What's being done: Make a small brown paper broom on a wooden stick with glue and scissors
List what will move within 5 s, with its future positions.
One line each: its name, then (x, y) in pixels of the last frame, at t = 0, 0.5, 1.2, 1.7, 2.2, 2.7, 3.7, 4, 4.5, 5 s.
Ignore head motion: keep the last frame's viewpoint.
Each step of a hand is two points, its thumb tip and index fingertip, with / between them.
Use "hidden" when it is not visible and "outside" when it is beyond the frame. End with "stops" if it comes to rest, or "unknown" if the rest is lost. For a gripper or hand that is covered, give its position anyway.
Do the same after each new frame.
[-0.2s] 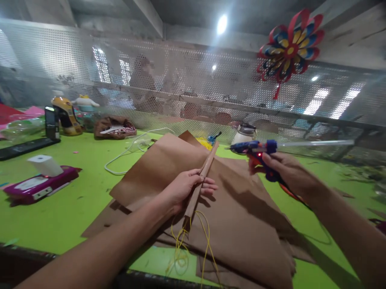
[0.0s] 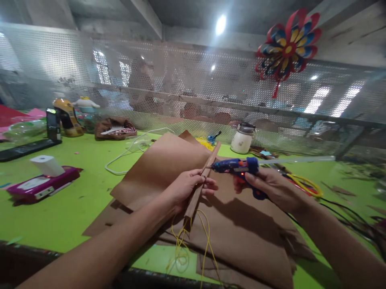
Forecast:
brown paper broom with yellow string: (201, 184) (204, 186) (204, 186) (204, 186) (204, 184) (204, 184) (211, 183) stops
blue hot glue gun: (241, 169) (239, 174) (241, 173) (243, 173) (250, 164) (251, 163) (253, 171) stops
left hand: (208, 180)/(212, 177) (213, 181)/(217, 178) (214, 182)/(217, 180) (215, 181)/(217, 181) (213, 181)/(216, 181) (210, 182)/(217, 183) (220, 185)/(225, 181) (222, 186)/(226, 177) (224, 186)/(227, 177) (227, 186)/(228, 176)
right hand: (245, 177)/(238, 187) (241, 183)/(236, 192) (243, 182)/(240, 192) (244, 181)/(241, 193) (250, 173)/(245, 181) (252, 169)/(251, 163) (211, 177)/(211, 182) (213, 180)/(210, 185) (215, 173)/(214, 188) (222, 167)/(218, 181)

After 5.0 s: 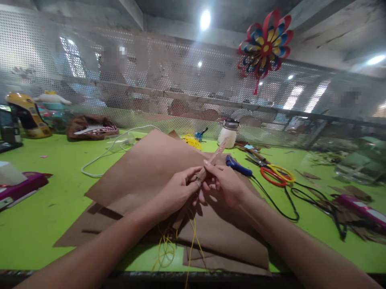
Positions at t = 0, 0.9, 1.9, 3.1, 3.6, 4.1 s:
brown paper broom with yellow string: (198, 180) (198, 184) (191, 151) (183, 161) (185, 166) (187, 170)
left hand: (209, 181)/(212, 171) (208, 181)/(208, 176) (182, 157)/(195, 163) (180, 156)/(187, 152) (183, 157)/(188, 157) (187, 158)/(192, 162)
right hand: (205, 163)/(202, 176) (225, 146)/(222, 158) (217, 166)/(215, 168) (191, 186)/(189, 195) (188, 186)/(183, 193) (190, 185)/(184, 193)

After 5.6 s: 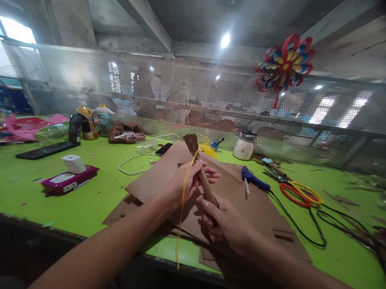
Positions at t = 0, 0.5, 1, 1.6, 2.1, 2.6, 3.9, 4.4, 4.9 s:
brown paper broom with yellow string: (203, 177) (200, 173) (190, 166) (190, 160) (205, 166) (220, 143) (259, 132) (250, 135) (224, 143)
left hand: (202, 162)/(207, 166) (197, 157)/(202, 161) (190, 154)/(196, 157) (185, 152)/(189, 154) (207, 163)/(211, 167) (196, 154)/(204, 158) (178, 185)/(165, 196) (179, 151)/(180, 156) (211, 118)/(210, 114)
right hand: (200, 200)/(199, 204) (207, 197)/(202, 201) (208, 226)/(201, 240) (342, 280)/outside (212, 189)/(200, 194) (231, 172)/(230, 172) (258, 156)/(254, 159) (250, 156)/(246, 161) (234, 169)/(232, 170)

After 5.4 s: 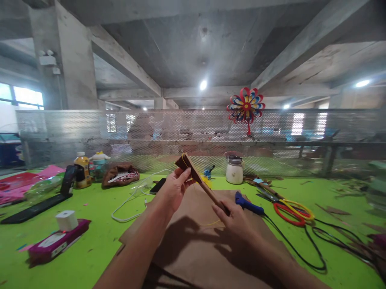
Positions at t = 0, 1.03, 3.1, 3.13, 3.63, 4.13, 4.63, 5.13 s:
brown paper broom with yellow string: (201, 183) (207, 181) (222, 183) (222, 182) (217, 185) (216, 184) (213, 188) (194, 185)
left hand: (192, 169)/(192, 168) (187, 167)/(187, 168) outside outside (192, 143)/(195, 141) (218, 169)/(226, 165) (221, 186)/(225, 182) (198, 177)/(198, 177)
right hand: (215, 206)/(215, 211) (221, 203)/(217, 201) (217, 200)/(217, 204) (218, 199)/(217, 204) (221, 203)/(211, 217) (222, 202)/(211, 220) (222, 201)/(212, 227) (227, 200)/(220, 192)

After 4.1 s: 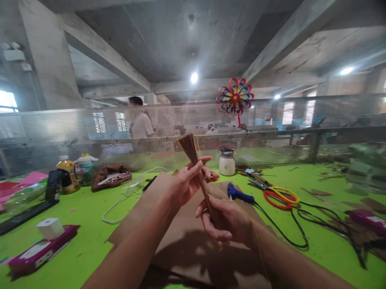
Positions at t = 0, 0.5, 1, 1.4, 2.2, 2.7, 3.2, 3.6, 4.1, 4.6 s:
brown paper broom with yellow string: (202, 180) (200, 184) (182, 182) (186, 185) (186, 196) (189, 216) (197, 230) (196, 232) (177, 219) (177, 220)
left hand: (203, 164)/(212, 160) (206, 182)/(211, 177) (185, 174)/(186, 174) (192, 179)/(192, 182) (184, 188)/(186, 192) (182, 215)/(185, 202) (203, 238)/(201, 237) (202, 235)/(199, 237) (191, 216)/(189, 217) unknown
right hand: (209, 197)/(197, 216) (209, 196)/(199, 222) (215, 194)/(208, 187) (197, 223)/(199, 226) (206, 205)/(206, 216) (228, 225)/(229, 239) (232, 230)/(240, 241) (235, 228)/(247, 239) outside/(219, 267) (263, 267)/(240, 257)

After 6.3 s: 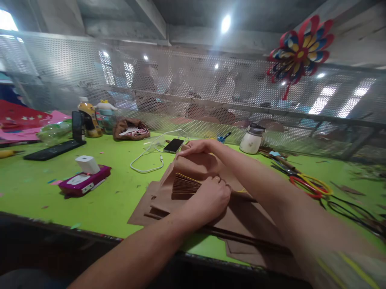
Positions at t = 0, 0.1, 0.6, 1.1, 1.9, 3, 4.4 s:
brown paper broom with yellow string: (211, 193) (212, 192) (206, 188) (206, 183) (209, 183) (224, 180) (213, 188)
blue hot glue gun: (265, 170) (265, 170) (265, 170) (267, 168) (271, 166) (280, 170) (280, 170)
large brown paper sheets: (217, 197) (218, 197) (219, 196) (223, 186) stops
left hand: (227, 196)/(227, 193) (228, 197)/(227, 195) (220, 189)/(220, 190) (219, 185)/(217, 187) (224, 183)/(218, 186) (234, 185)/(230, 184) (228, 190)/(221, 193)
right hand: (182, 148)/(180, 147) (183, 149)/(182, 148) (190, 154)/(191, 154) (255, 167)/(251, 168) (264, 169)/(256, 163) (248, 163)/(232, 179) (284, 199)/(286, 208)

